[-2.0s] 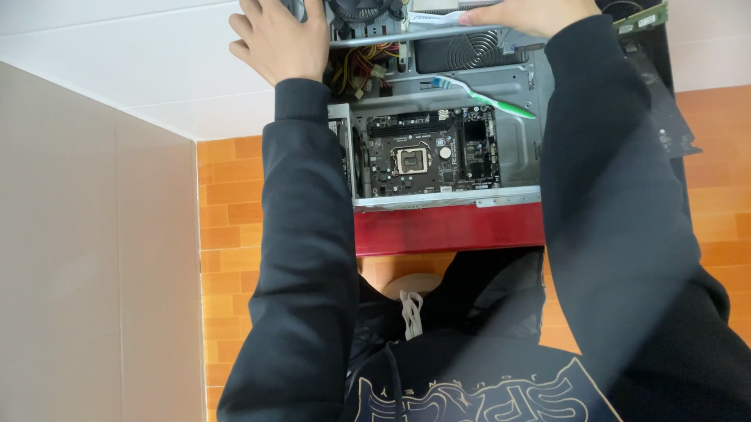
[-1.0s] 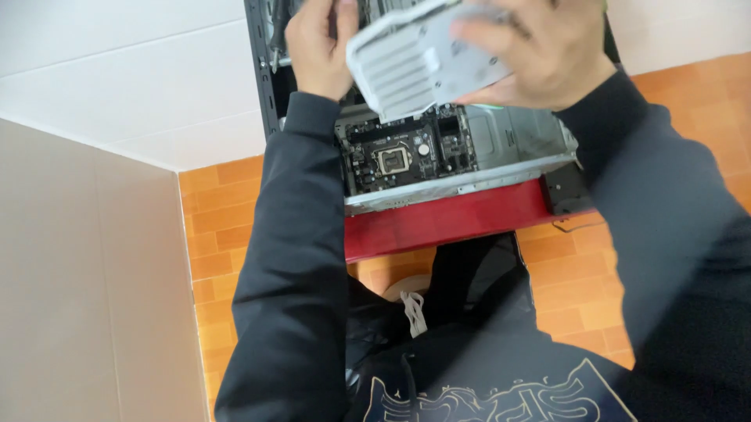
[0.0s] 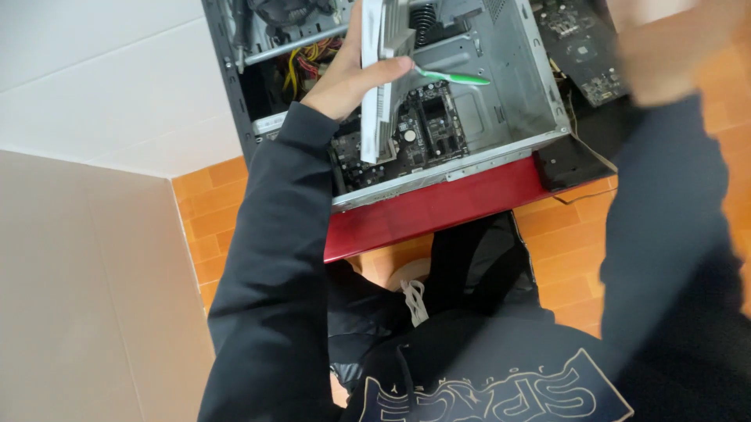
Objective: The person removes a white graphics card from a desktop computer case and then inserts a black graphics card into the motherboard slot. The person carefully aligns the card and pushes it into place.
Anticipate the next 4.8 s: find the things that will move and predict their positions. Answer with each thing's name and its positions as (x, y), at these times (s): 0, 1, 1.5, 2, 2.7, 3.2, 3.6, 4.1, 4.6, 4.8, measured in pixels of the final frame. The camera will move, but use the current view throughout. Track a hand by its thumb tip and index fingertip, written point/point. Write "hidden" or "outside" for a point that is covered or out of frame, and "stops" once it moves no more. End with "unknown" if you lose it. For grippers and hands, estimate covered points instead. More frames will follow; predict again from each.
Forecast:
white graphics card cooler with fans and heatsink: (381, 76) (403, 85) (408, 87) (412, 94) (394, 80) (387, 73) (392, 61) (394, 50) (397, 56) (402, 49)
black graphics card circuit board: (581, 49) (601, 64) hidden hidden (423, 70) (412, 69) (409, 80) (411, 89) stops
left hand: (406, 65)/outside (429, 115)/(405, 23) (432, 115)/(425, 37) (429, 126)/(424, 54) (417, 104)/(398, 40) (418, 92)/(385, 34) (407, 72)/(400, 39) (389, 58)/(399, 43) (388, 52)/(394, 41) (393, 57)/(406, 43)
right hand: (599, 5)/(645, 21) (629, 78)/(619, 98) unknown

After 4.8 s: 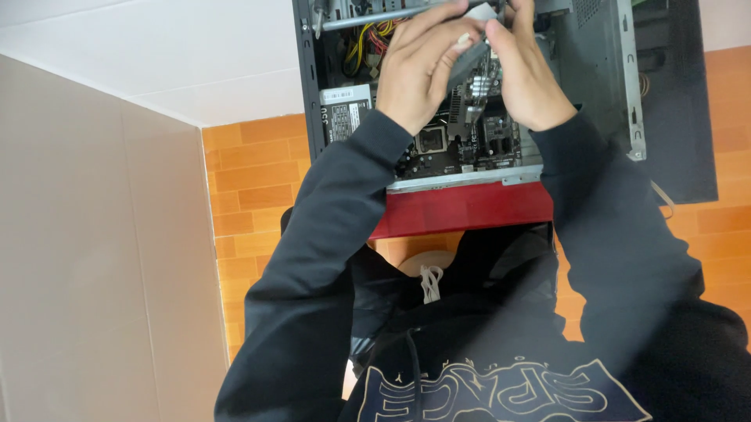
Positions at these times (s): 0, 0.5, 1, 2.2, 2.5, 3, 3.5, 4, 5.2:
white graphics card cooler with fans and heatsink: (472, 35) (469, 28) (475, 34) (475, 57) (474, 56) (476, 109) (476, 119) (477, 119) (476, 80)
black graphics card circuit board: (479, 82) (483, 80) (487, 80) (495, 94) (495, 95) (502, 99) (503, 111) (505, 112) (509, 64)
left hand: (460, 42)/(477, 29) (470, 45)/(489, 21) (485, 55)/(494, 44) (486, 61)/(491, 69) (487, 60)/(492, 69) (497, 53)/(509, 46) (498, 74)/(503, 72) (515, 85)/(501, 71) (470, 135)/(471, 55)
right hand: (493, 26)/outside (501, 25)/(490, 2) (512, 23)/(496, 2) (504, 36)/(483, 30) (498, 45)/(478, 27) (492, 54)/(470, 32) (480, 75)/(462, 67) (500, 99)/(484, 98) (513, 24)/outside

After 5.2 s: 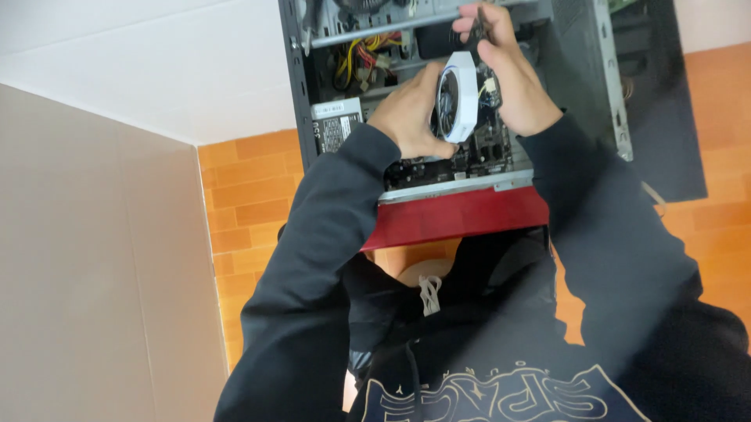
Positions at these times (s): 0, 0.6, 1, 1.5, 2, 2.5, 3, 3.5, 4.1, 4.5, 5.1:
white graphics card cooler with fans and heatsink: (456, 96) (458, 80) (460, 76) (453, 58) (430, 36) (423, 48) (440, 64) (444, 67) (449, 73) stops
black graphics card circuit board: (483, 82) (493, 74) (489, 81) (484, 66) (462, 40) (458, 49) (476, 66) (478, 81) (482, 85) stops
left hand: (454, 149)/(451, 73) (456, 135)/(453, 40) (462, 130)/(448, 25) (465, 113)/(433, 7) (451, 82)/outside (436, 67)/(400, 1) (455, 78)/(413, 14) (462, 79)/(431, 22) (464, 87)/(437, 35) (466, 90)/(443, 42) (468, 93)/(444, 31)
right hand: (484, 45)/(466, 13) (493, 24)/(481, 17) (506, 30)/(473, 31) (501, 63)/(466, 3) (433, 127)/(459, 20) (443, 103)/(443, 32) (438, 115)/(443, 47) (438, 110)/(444, 95) (443, 113)/(440, 83) (445, 116)/(444, 98) (445, 120)/(442, 98)

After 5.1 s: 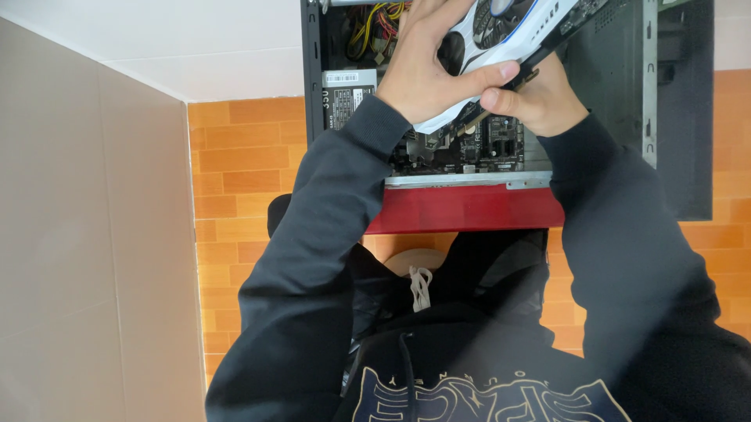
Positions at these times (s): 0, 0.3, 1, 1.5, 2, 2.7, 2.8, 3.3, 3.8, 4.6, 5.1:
white graphics card cooler with fans and heatsink: (493, 42) (495, 43) (502, 38) (517, 23) (501, 16) hidden hidden hidden hidden hidden (553, 32)
black graphics card circuit board: (530, 61) (533, 59) (510, 59) (530, 37) (517, 25) (500, 46) (499, 45) (519, 27) (509, 28) stops
left hand: (508, 65)/outside (507, 69)/outside (489, 26)/outside (511, 93)/outside (480, 72)/outside (487, 51)/outside (489, 48)/outside (532, 99)/outside (517, 91)/outside (511, 90)/outside (520, 89)/outside
right hand: (479, 91)/(477, 67) (477, 93)/(475, 69) (489, 54)/outside (492, 41)/(531, 10) (488, 49)/(525, 3) outside outside outside outside outside outside

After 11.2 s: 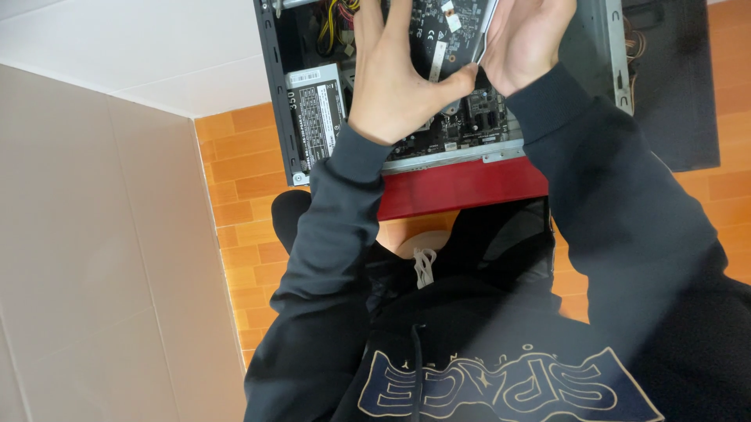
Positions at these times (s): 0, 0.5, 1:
black graphics card circuit board: (446, 29) (465, 33) (464, 33)
left hand: (468, 67)/outside (484, 68)/outside (486, 65)/outside

